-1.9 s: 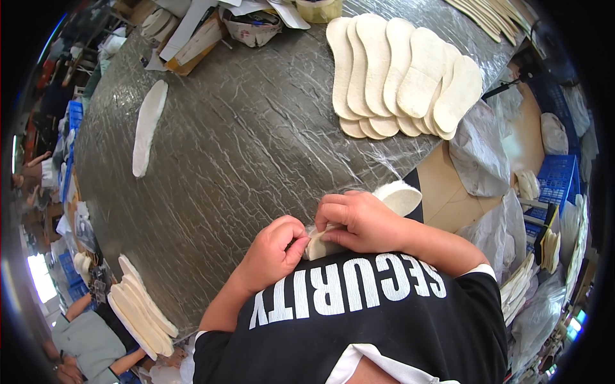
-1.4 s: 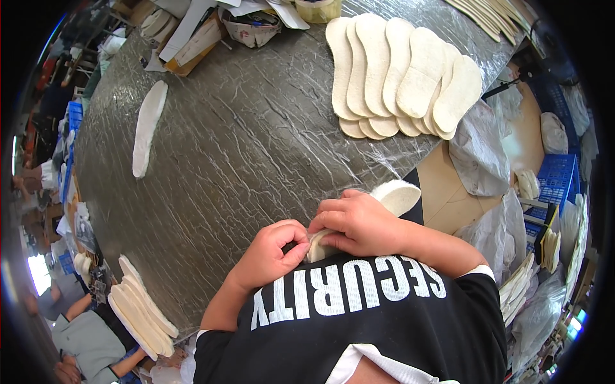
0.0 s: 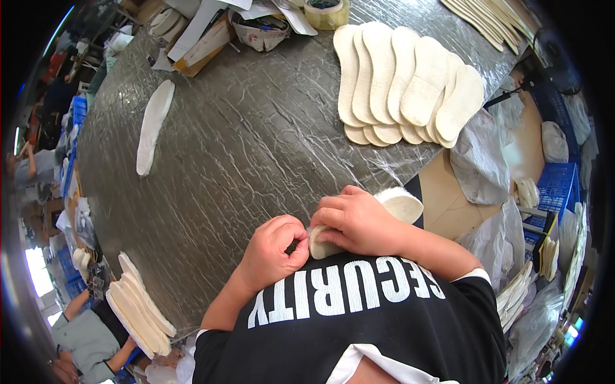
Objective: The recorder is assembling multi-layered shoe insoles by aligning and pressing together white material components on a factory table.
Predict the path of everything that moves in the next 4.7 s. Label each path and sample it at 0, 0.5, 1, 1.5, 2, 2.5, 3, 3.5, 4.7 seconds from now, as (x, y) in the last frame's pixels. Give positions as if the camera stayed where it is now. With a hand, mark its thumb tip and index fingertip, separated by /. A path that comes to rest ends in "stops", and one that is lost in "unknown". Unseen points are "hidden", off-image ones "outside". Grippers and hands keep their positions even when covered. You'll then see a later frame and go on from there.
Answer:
cream insole with white fleece layer: (370, 219) (365, 217) (360, 215) (360, 216) (347, 216) (368, 199) (359, 212) (359, 277) (299, 326)
left hand: (304, 242)/(300, 239) (305, 233)/(299, 225) (319, 231)/(317, 224) (323, 231)/(315, 229) (303, 205)/(302, 211) (331, 230)/(314, 169) (309, 238)/(309, 176) (331, 261)/(335, 242) (304, 277)/(299, 258)
right hand: (322, 241)/(317, 227) (321, 224)/(321, 219) (325, 218)/(327, 210) (322, 222)/(322, 214) (329, 211)/(326, 191) (315, 237)/(321, 173) (345, 224)/(327, 179) (357, 248)/(324, 209) (324, 271)/(295, 249)

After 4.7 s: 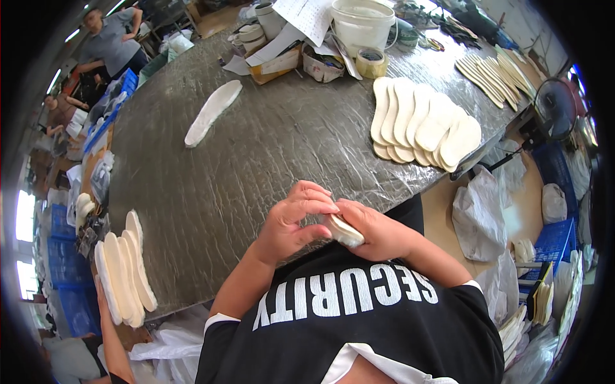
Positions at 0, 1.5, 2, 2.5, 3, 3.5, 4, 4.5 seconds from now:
cream insole with white fleece layer: (345, 231) (136, 256) (136, 241) stops
cream felt insole: (435, 122) (435, 122) (435, 122) (463, 101) (361, 147) (296, 219) (300, 228) (298, 230)
white fleece insole liner: (211, 112) (211, 112) (211, 112) (211, 112) (211, 112) (211, 112) (220, 125) (239, 196)
left hand: (334, 234)/(334, 214) (125, 299)/(122, 303) (344, 161)/(343, 155) (399, 159)/(404, 149) (323, 149)/(334, 142) (219, 186)/(220, 183) (217, 161)/(203, 151) (217, 250)/(205, 224)
right hand: (344, 250)/(325, 220) (340, 198)/(333, 182) (389, 153)/(394, 134) (469, 103)/(468, 106) (330, 195)/(332, 173) (335, 214)/(330, 203) (330, 185)/(331, 172) (274, 161)/(271, 154)

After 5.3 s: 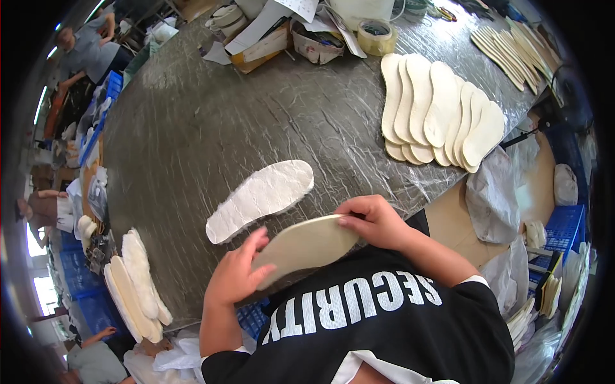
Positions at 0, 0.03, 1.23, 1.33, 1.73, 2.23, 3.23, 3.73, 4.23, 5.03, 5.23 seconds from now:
cream felt insole: (300, 247) (298, 245) (261, 211) (265, 204) (260, 211) (260, 211) (306, 234) (306, 233) (309, 238) stops
white fleece insole liner: (259, 198) (259, 198) (259, 198) (259, 198) (259, 198) (259, 198) (259, 198) (287, 190) (284, 198) (289, 195) (289, 196)
left hand: (276, 272)/(271, 239) (277, 272)/(267, 233) (265, 242)/(244, 205) unknown
right hand: (340, 225)/(336, 221) (335, 222)/(331, 221) (328, 197)/(322, 157) (327, 196)/(321, 158) (324, 196)/(319, 162) (323, 196)/(317, 165) (366, 221)/(361, 172) (343, 230)/(310, 174) (337, 237)/(300, 187) (341, 237)/(305, 184) (341, 237)/(304, 184)

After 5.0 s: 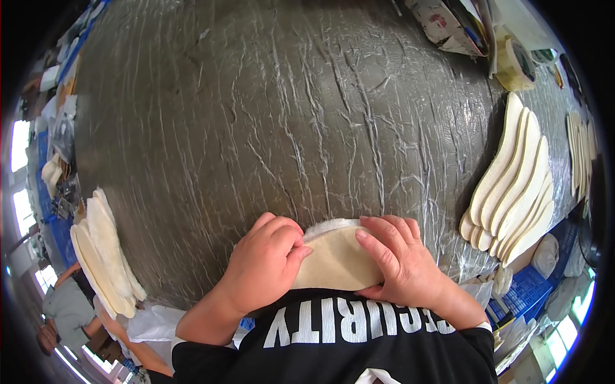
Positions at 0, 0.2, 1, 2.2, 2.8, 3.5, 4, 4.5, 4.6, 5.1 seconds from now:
cream felt insole: (325, 261) (324, 262) (321, 228) (332, 249) (324, 247) (335, 258) (340, 260) (343, 255) (341, 255) (337, 253)
white fleece insole liner: (322, 228) (322, 228) (281, 181) (307, 188) (306, 198) (317, 213) (325, 210) (318, 211) (314, 208) (314, 204)
left hand: (303, 251)/(296, 246) (302, 250)/(296, 245) (278, 211)/(271, 215) (247, 227)/(255, 219) (272, 236)/(277, 238) (265, 230)/(286, 239) (271, 222)/(286, 221) (269, 220)/(282, 227) (269, 223)/(282, 228) (272, 227)/(286, 230)
right hand: (363, 291)/(353, 232) (363, 292)/(352, 231) (374, 248)/(364, 180) (310, 271)/(283, 222) (322, 263)/(286, 224) (328, 274)/(294, 240) (336, 277)/(298, 254) (338, 273)/(300, 247) (338, 271)/(295, 247) (340, 266)/(292, 246)

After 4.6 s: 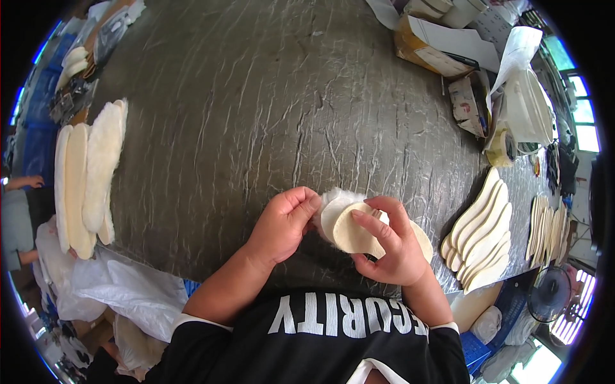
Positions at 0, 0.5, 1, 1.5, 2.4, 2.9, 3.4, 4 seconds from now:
cream felt insole: (377, 233) (374, 231) (376, 231) (378, 233) (377, 243) (369, 257) (383, 266) (376, 250)
white fleece insole liner: (333, 206) (334, 203) (337, 203) (340, 207) (360, 219) (336, 235) (348, 236) (345, 221)
left hand: (314, 198)/(321, 207) (319, 200)/(327, 208) (327, 202)/(332, 214) (330, 211)/(331, 221) (325, 240)/(313, 244) (309, 227)/(308, 233) (313, 208)/(319, 218) (329, 218)/(329, 228)
right hand: (359, 254)/(352, 214) (361, 250)/(350, 213) (361, 251)/(350, 212) (358, 251)/(348, 217) (341, 256)/(348, 245) (342, 275)/(357, 261) (380, 258)/(380, 258) (358, 233)/(363, 230)

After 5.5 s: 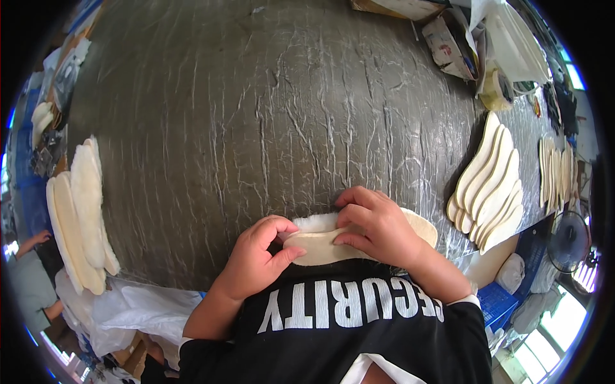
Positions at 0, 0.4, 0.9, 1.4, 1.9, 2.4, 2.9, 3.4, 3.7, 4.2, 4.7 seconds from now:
cream felt insole: (351, 244) (350, 248) (350, 251) (352, 255) (354, 256) (353, 259) (352, 255) (346, 247) (346, 256) stops
white fleece insole liner: (321, 223) (318, 232) (326, 237) (320, 243) (331, 235) stops
left hand: (302, 252)/(292, 232) (307, 263)/(295, 235) (309, 264)/(300, 246) (303, 263)/(296, 246) (319, 258)/(316, 244) (319, 260)/(319, 247) (324, 246)/(321, 243) (331, 230)/(325, 222) (323, 240)/(312, 228) (310, 255)/(305, 250) (309, 250)/(306, 245)
right hand: (338, 244)/(345, 224) (332, 249)/(339, 235) (332, 253)/(341, 233) (340, 257)/(335, 240) (346, 246)/(347, 233) (350, 253)/(348, 241) (350, 243)/(344, 233) (348, 244)/(347, 236) (344, 255)/(343, 244) (343, 245)/(344, 233) (340, 241)/(342, 229)

